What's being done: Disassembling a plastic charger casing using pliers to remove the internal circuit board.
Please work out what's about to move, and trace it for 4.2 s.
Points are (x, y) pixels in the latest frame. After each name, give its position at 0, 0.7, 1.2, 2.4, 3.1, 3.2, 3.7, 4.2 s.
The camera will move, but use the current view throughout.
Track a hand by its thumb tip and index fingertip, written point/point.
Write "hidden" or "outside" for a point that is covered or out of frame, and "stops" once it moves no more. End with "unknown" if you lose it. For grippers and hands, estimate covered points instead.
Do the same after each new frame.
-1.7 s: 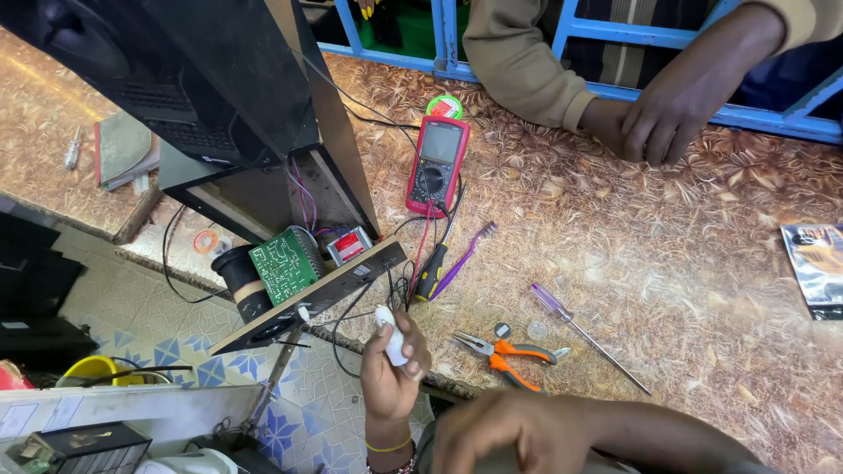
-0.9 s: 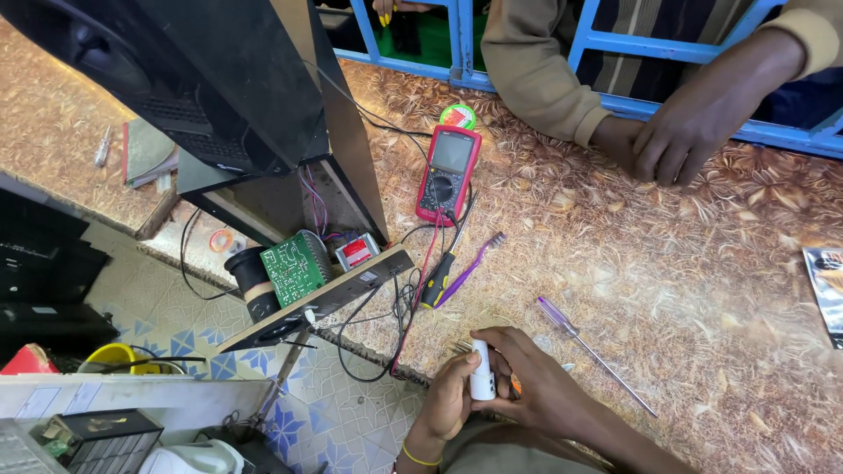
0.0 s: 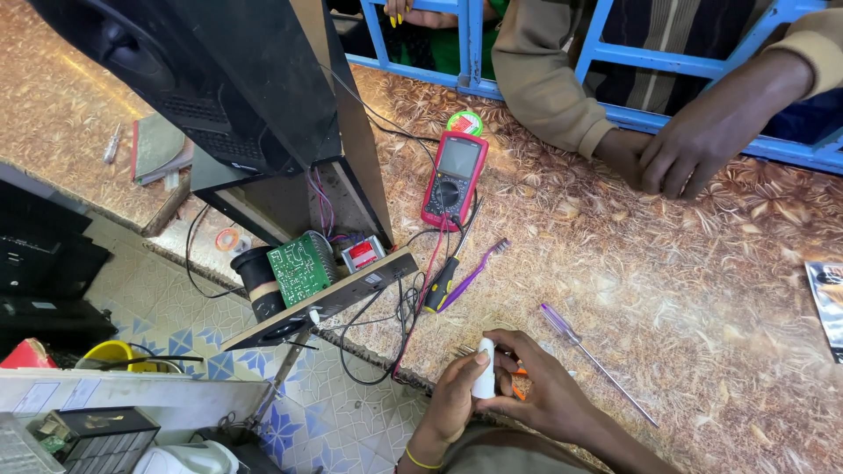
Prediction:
white USB car charger: (485, 369) (482, 372) (481, 369) (460, 362) (455, 365) (456, 363) (458, 364) (452, 360)
left hand: (488, 355)/(506, 372) (484, 363)/(496, 384) (481, 363)/(493, 378) (456, 352)/(479, 363) (455, 353)/(470, 370) (454, 350)/(470, 369) (457, 353)/(471, 371) (451, 349)/(467, 367)
right hand: (478, 409)/(485, 336) (475, 408)/(483, 340) (471, 402)/(480, 341) (633, 342)/(566, 361) (610, 339)/(557, 362) (610, 339)/(558, 361) (610, 337)/(560, 359) (666, 330)/(597, 365)

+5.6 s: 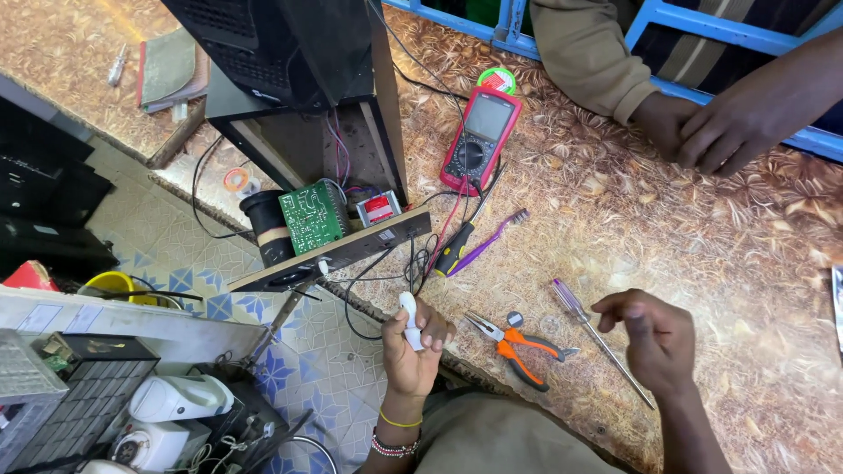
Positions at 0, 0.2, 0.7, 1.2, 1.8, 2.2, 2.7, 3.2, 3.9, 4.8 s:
white USB car charger: (411, 323) (391, 309) (398, 299) (405, 280) (420, 278) (438, 283) (458, 290) (459, 289) (465, 290) (442, 290)
orange-handled needle-nose pliers: (510, 342) (510, 342) (509, 346) (496, 354) (465, 352) (494, 305) (498, 284) (501, 286) (502, 297) (511, 322)
left hand: (406, 312)/(420, 328) (386, 300)/(398, 317) (393, 288)/(407, 305) (392, 267)/(410, 276) (401, 263)/(423, 271) (418, 267)/(444, 270) (438, 272)/(460, 275) (437, 270)/(460, 273) (439, 271)/(480, 266) (413, 275)/(445, 275)
right hand: (631, 304)/(597, 310) (533, 362)/(536, 327) (512, 385)/(516, 332) (498, 371)/(483, 378) (455, 356)/(467, 365) (475, 317)/(499, 319) (471, 295)/(501, 296) (472, 301)/(500, 299) (474, 307)/(507, 307) (489, 337)/(518, 343)

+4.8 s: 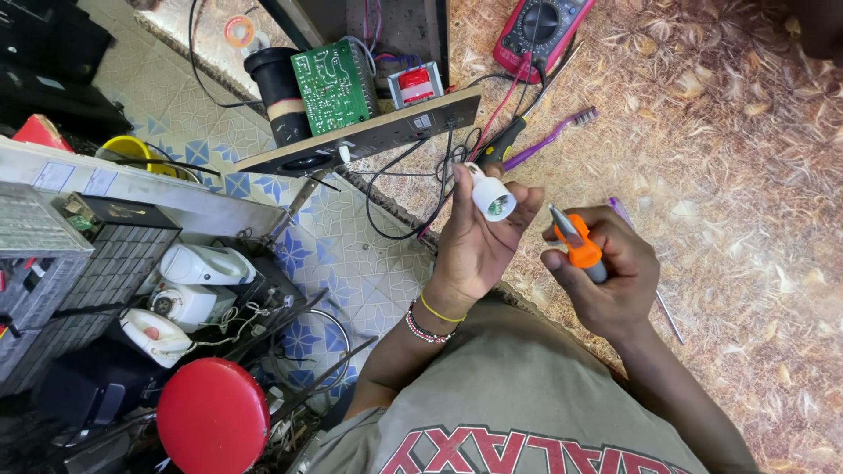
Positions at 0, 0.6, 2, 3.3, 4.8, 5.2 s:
white USB car charger: (489, 195) (470, 201) (470, 195) (458, 194) (445, 183) (450, 181)
orange-handled needle-nose pliers: (580, 245) (506, 292) (518, 276) (502, 286) (556, 286) (548, 282)
left hand: (457, 172)/(495, 177) (455, 184)/(476, 190) (449, 185)/(489, 177) (444, 171)/(469, 197) (428, 161)/(453, 164) (432, 164)/(459, 155)
right hand: (541, 257)/(573, 267) (521, 303)/(511, 337) (516, 297)/(521, 323) (504, 291)/(516, 327) (558, 307)/(561, 285) (543, 306)/(561, 291)

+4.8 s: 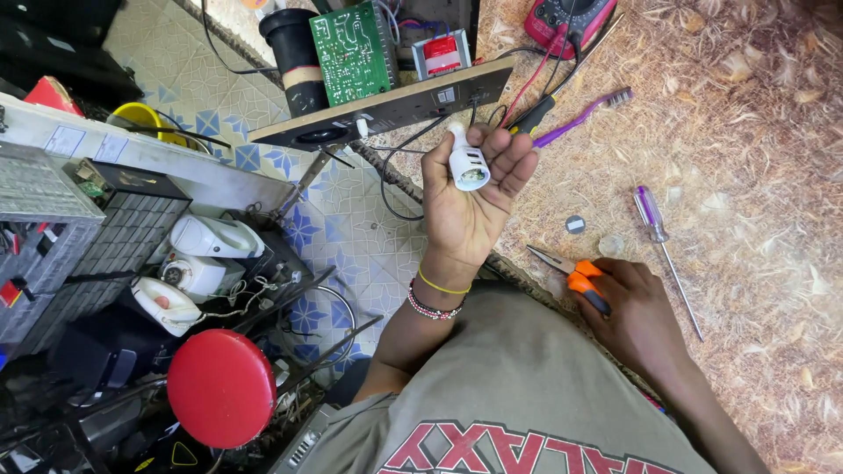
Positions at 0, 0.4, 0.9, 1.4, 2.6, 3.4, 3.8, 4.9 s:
white USB car charger: (466, 161) (472, 159) (561, 202) (589, 221) (595, 280) (580, 272) (583, 266) (570, 242)
orange-handled needle-nose pliers: (580, 275) (571, 271) (647, 262) stops
left hand: (449, 136)/(477, 140) (454, 140)/(484, 131) (541, 174)/(590, 178) (562, 240)/(567, 198) (574, 277)/(594, 248) (548, 279)/(548, 248) (552, 262)/(561, 242) (549, 241)/(567, 214)
right hand: (574, 296)/(579, 274) (558, 294)/(578, 280) (569, 249)/(615, 201) (600, 242)/(627, 203) (594, 295)/(602, 256) (586, 296)/(614, 252) (589, 295)/(622, 254) (569, 273)/(612, 238)

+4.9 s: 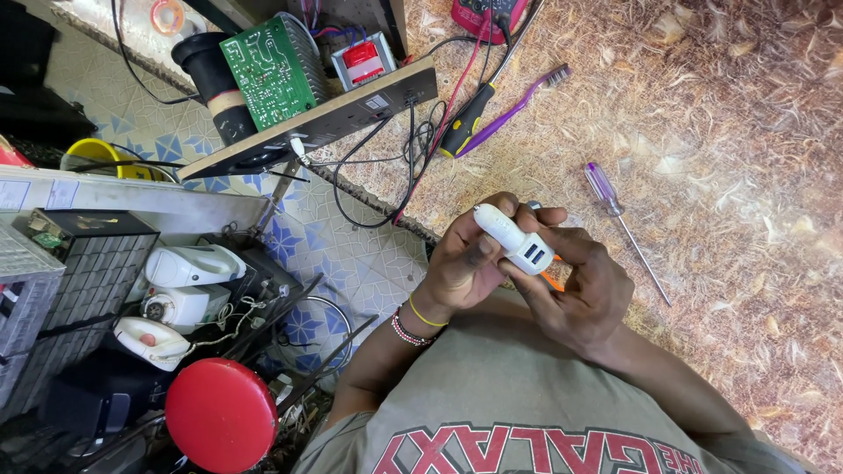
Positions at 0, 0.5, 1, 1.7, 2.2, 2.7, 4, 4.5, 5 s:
white USB car charger: (515, 241) (516, 234) (474, 197) (482, 200) (439, 182) (430, 183) (506, 244) (457, 225) (438, 184)
orange-handled needle-nose pliers: (555, 273) (555, 273) (555, 273) (555, 273) (555, 273) (555, 273) (555, 273) (555, 273) (524, 273)
left hand: (492, 244)/(509, 212) (495, 228)/(514, 205) (450, 195)/(470, 177) (462, 196)/(483, 181) (422, 175)/(443, 161) (412, 175)/(434, 165) (504, 253)/(563, 226) (438, 216)/(476, 236) (420, 165)/(444, 185)
right hand: (519, 271)/(555, 231) (519, 264)/(556, 227) (514, 244)/(520, 232) (505, 226)/(504, 218) (516, 277)/(527, 251) (520, 282)/(541, 255) (508, 277)/(518, 259) (494, 279)/(504, 240) (528, 290)/(548, 257)

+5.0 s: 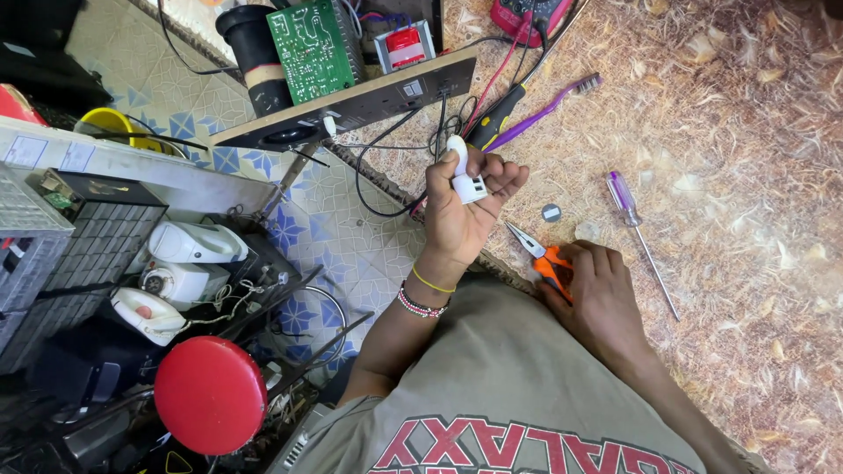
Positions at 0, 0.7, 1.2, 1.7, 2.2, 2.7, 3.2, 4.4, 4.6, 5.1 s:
white USB car charger: (465, 172) (478, 173) (459, 174) (463, 172) (465, 171) (465, 169) (459, 157) (416, 164) (427, 164) (440, 168)
orange-handled needle-nose pliers: (548, 262) (568, 267) (537, 270) (498, 269) (503, 268) (505, 269) (502, 257) (537, 255) (535, 255) (538, 242)
left hand: (450, 152)/(471, 174) (477, 155)/(515, 151) (448, 149)/(473, 170) (450, 145)/(473, 163) (455, 147)/(475, 168) (452, 146)/(477, 172) (448, 137)/(471, 158) (397, 142)/(423, 159) (414, 139)/(439, 160) (431, 147)/(456, 168)
right hand: (540, 289)/(562, 258) (582, 279)/(570, 272) (531, 294)/(526, 313) (496, 286)/(489, 315) (500, 287)/(488, 310) (491, 274)/(497, 311) (499, 270)/(508, 307) (526, 273)/(542, 266) (530, 274)/(533, 256) (527, 272)/(539, 246)

